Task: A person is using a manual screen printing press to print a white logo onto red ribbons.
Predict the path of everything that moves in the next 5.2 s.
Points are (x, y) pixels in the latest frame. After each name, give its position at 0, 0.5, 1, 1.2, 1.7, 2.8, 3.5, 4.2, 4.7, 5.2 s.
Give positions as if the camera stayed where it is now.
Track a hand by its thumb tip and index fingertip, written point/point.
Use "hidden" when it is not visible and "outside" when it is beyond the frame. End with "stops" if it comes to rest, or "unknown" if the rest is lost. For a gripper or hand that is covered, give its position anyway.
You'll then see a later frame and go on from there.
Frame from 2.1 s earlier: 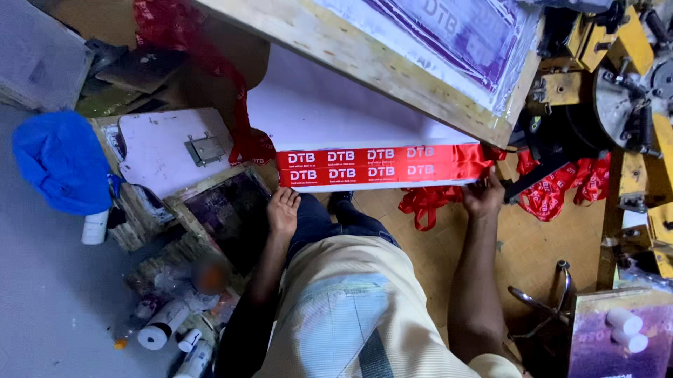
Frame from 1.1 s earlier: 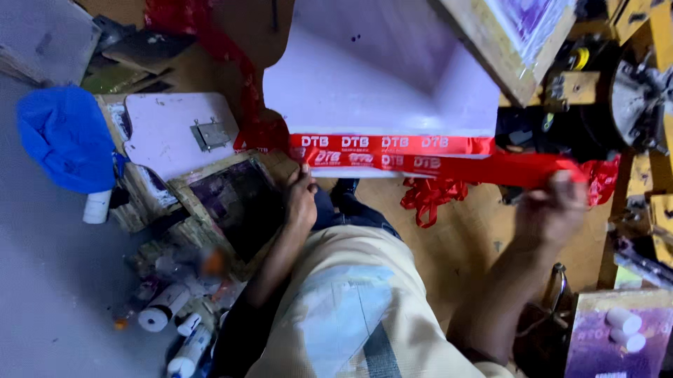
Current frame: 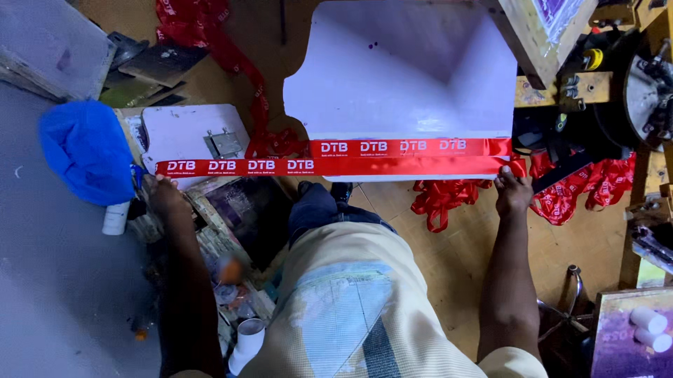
red printed ribbon: (339, 166) (337, 165) (342, 166) (343, 166) (340, 164) (392, 157) stops
red printed ribbon: (405, 147) (405, 147) (405, 147) (405, 147) (405, 147) (405, 147) (401, 146) (419, 150) (365, 151) (331, 152)
left hand: (167, 174)/(185, 166) (176, 174)/(192, 165) (167, 174)/(172, 171) (178, 184)/(173, 175) (164, 171)/(169, 169) (331, 196)/(335, 176) (288, 132)/(302, 147) (303, 151)/(305, 154) (196, 158)/(193, 157) (144, 162)/(146, 158)
right hand: (505, 164)/(508, 168) (498, 164)/(505, 168) (499, 164)/(504, 169) (501, 162)/(507, 170) (499, 156)/(506, 167) (426, 179)/(429, 170) (505, 137)/(490, 138) (558, 172)/(555, 159) (550, 155)/(549, 164) (509, 152)/(519, 162)

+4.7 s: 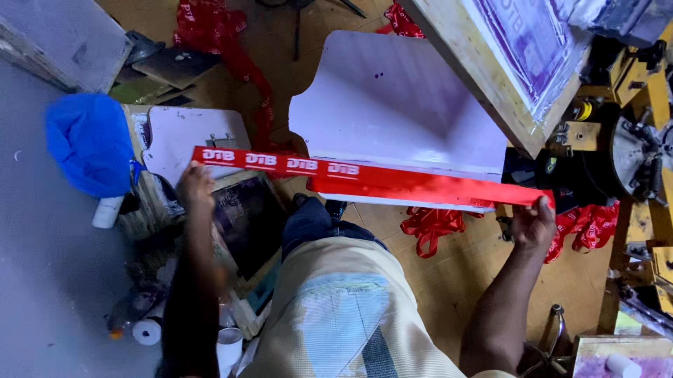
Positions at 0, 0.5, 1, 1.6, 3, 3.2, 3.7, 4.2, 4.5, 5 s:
red printed ribbon: (368, 174) (335, 171) (334, 173) (336, 174) (404, 166) (404, 166) (404, 166) (404, 166) hidden hidden
wooden-framed printing screen: (505, 37) (505, 37) (505, 37) (505, 37) (505, 37) (505, 37) outside outside (529, 44) (415, 122)
grey ink squeegee: (618, 18) (618, 18) (618, 18) (618, 18) (618, 18) (618, 18) (618, 18) (618, 18) (618, 18) (532, 112)
left hand: (201, 161)/(198, 160) (149, 160)/(152, 156) (153, 157)/(155, 153) (162, 161)/(166, 158) (352, 186)/(353, 167) (316, 170)/(312, 155) (307, 168)/(315, 179) (247, 127)/(280, 138) (295, 159)/(276, 137) (286, 189)/(282, 196)
right hand: (544, 196)/(542, 205) (505, 189)/(513, 199) (500, 188)/(508, 201) (501, 188)/(507, 200) (375, 187)/(385, 173) (443, 178)/(452, 174) (439, 161)/(472, 146) (461, 162)/(464, 156) (441, 221)/(449, 214) (521, 120)/(538, 121)

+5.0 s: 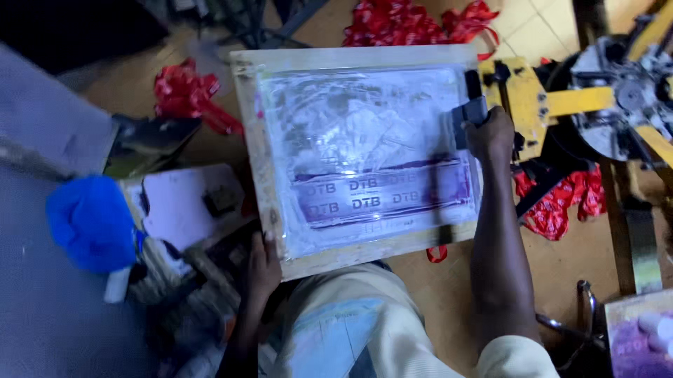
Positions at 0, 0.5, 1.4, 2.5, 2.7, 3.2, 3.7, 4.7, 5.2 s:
wooden-framed printing screen: (363, 158) (353, 152) (332, 144) (331, 147) (326, 145) (321, 140) (349, 154) (337, 162) (345, 146)
grey ink squeegee: (470, 121) (420, 180) (403, 180) (433, 179) (440, 179) (318, 184) (237, 199) (430, 141) (393, 144)
left hand: (270, 237)/(269, 243) (277, 222)/(280, 230) (275, 215)/(276, 214) (275, 219)/(278, 219) (271, 215)/(274, 218) (270, 211)/(274, 214) (295, 237)/(291, 225) (273, 244)/(283, 254) (274, 255)/(265, 279)
right hand: (470, 125)/(485, 123) (444, 183)/(451, 171) (430, 187)/(438, 185) (450, 185)/(463, 182) (455, 180)/(469, 178) (364, 201)/(367, 195) (295, 220)/(300, 206) (456, 141)/(462, 125) (326, 278)/(337, 269)

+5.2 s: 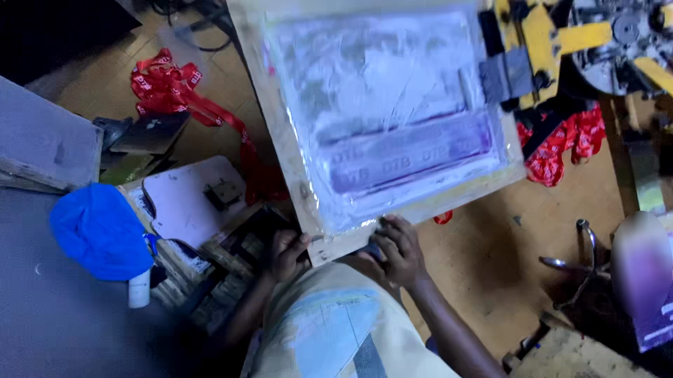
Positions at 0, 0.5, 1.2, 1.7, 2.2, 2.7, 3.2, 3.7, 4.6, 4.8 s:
red printed ribbon: hidden hidden (353, 188) (353, 188) (406, 174) (428, 176) (432, 182) (442, 179) stops
wooden-framed printing screen: (384, 105) (413, 69) (399, 56) (419, 59) stops
left hand: (307, 233)/(301, 258) (286, 186)/(303, 208) (300, 206)/(307, 210) (315, 197)/(327, 202) (312, 205)/(321, 207) (323, 213)/(323, 211) (325, 215)/(323, 214) (329, 210)/(325, 205) (322, 207)/(332, 207) (327, 204)/(329, 202)
right hand: (363, 247)/(373, 236) (412, 191)/(418, 195) (500, 158)/(500, 157) (481, 159)/(483, 162) (503, 149)/(502, 154) (539, 157)/(536, 155) (545, 167)/(540, 158) (559, 164)/(561, 172) (571, 159)/(578, 139) (573, 158)/(577, 149)

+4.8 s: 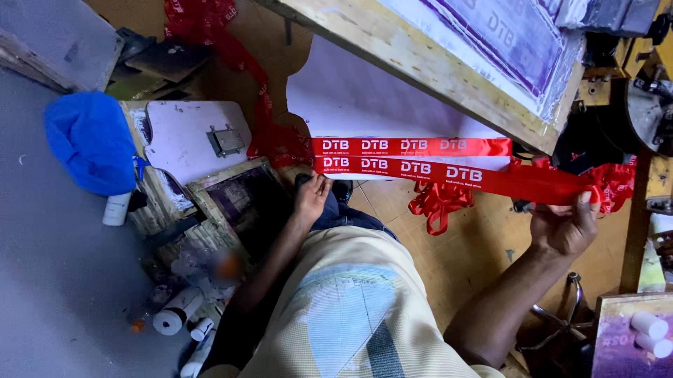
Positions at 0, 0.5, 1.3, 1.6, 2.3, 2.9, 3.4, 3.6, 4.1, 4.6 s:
red printed ribbon: (436, 173) (437, 178) (341, 158) (340, 160) (345, 157) (347, 151) (343, 143) (391, 157) stops
left hand: (315, 173)/(317, 172) (290, 164)/(285, 155) (160, 157)/(165, 158) (155, 160)/(162, 156) (168, 153)/(175, 150) (168, 163)/(173, 156) (194, 163)/(191, 168) (284, 157)/(274, 152) (317, 162)/(318, 154) (311, 134)/(306, 144)
right hand: (583, 193)/(591, 184) (614, 211)/(615, 195) (523, 177)/(515, 174) (510, 173)/(509, 175) (500, 163)/(506, 172) (501, 159)/(507, 172) (498, 156)/(518, 171) (419, 170)/(436, 162) (488, 159)/(493, 156) (483, 147)/(470, 147)

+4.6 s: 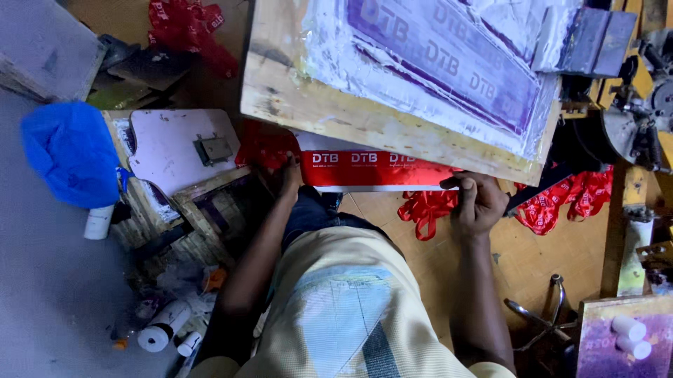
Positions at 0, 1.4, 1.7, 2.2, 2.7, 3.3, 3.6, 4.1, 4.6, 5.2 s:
red printed ribbon: (379, 160) (398, 179) (398, 179) (406, 183) (446, 209) (347, 182) (336, 177) (334, 176) stops
left hand: (299, 152)/(295, 161) (285, 172)/(301, 175) (292, 176)/(295, 176) (307, 175)/(302, 174) (268, 166)/(263, 161) (163, 173)/(164, 168) (157, 168)/(157, 165) (156, 172)/(159, 167) (165, 173)/(167, 170) (166, 169)/(166, 168)
right hand: (466, 179)/(453, 178) (504, 171)/(484, 168) (499, 167)/(492, 170) (512, 183)/(517, 189) (610, 237)/(608, 223) (511, 172)/(512, 178) (500, 170)/(502, 180) (495, 173)/(501, 185) (498, 173)/(505, 185) (492, 171)/(499, 185)

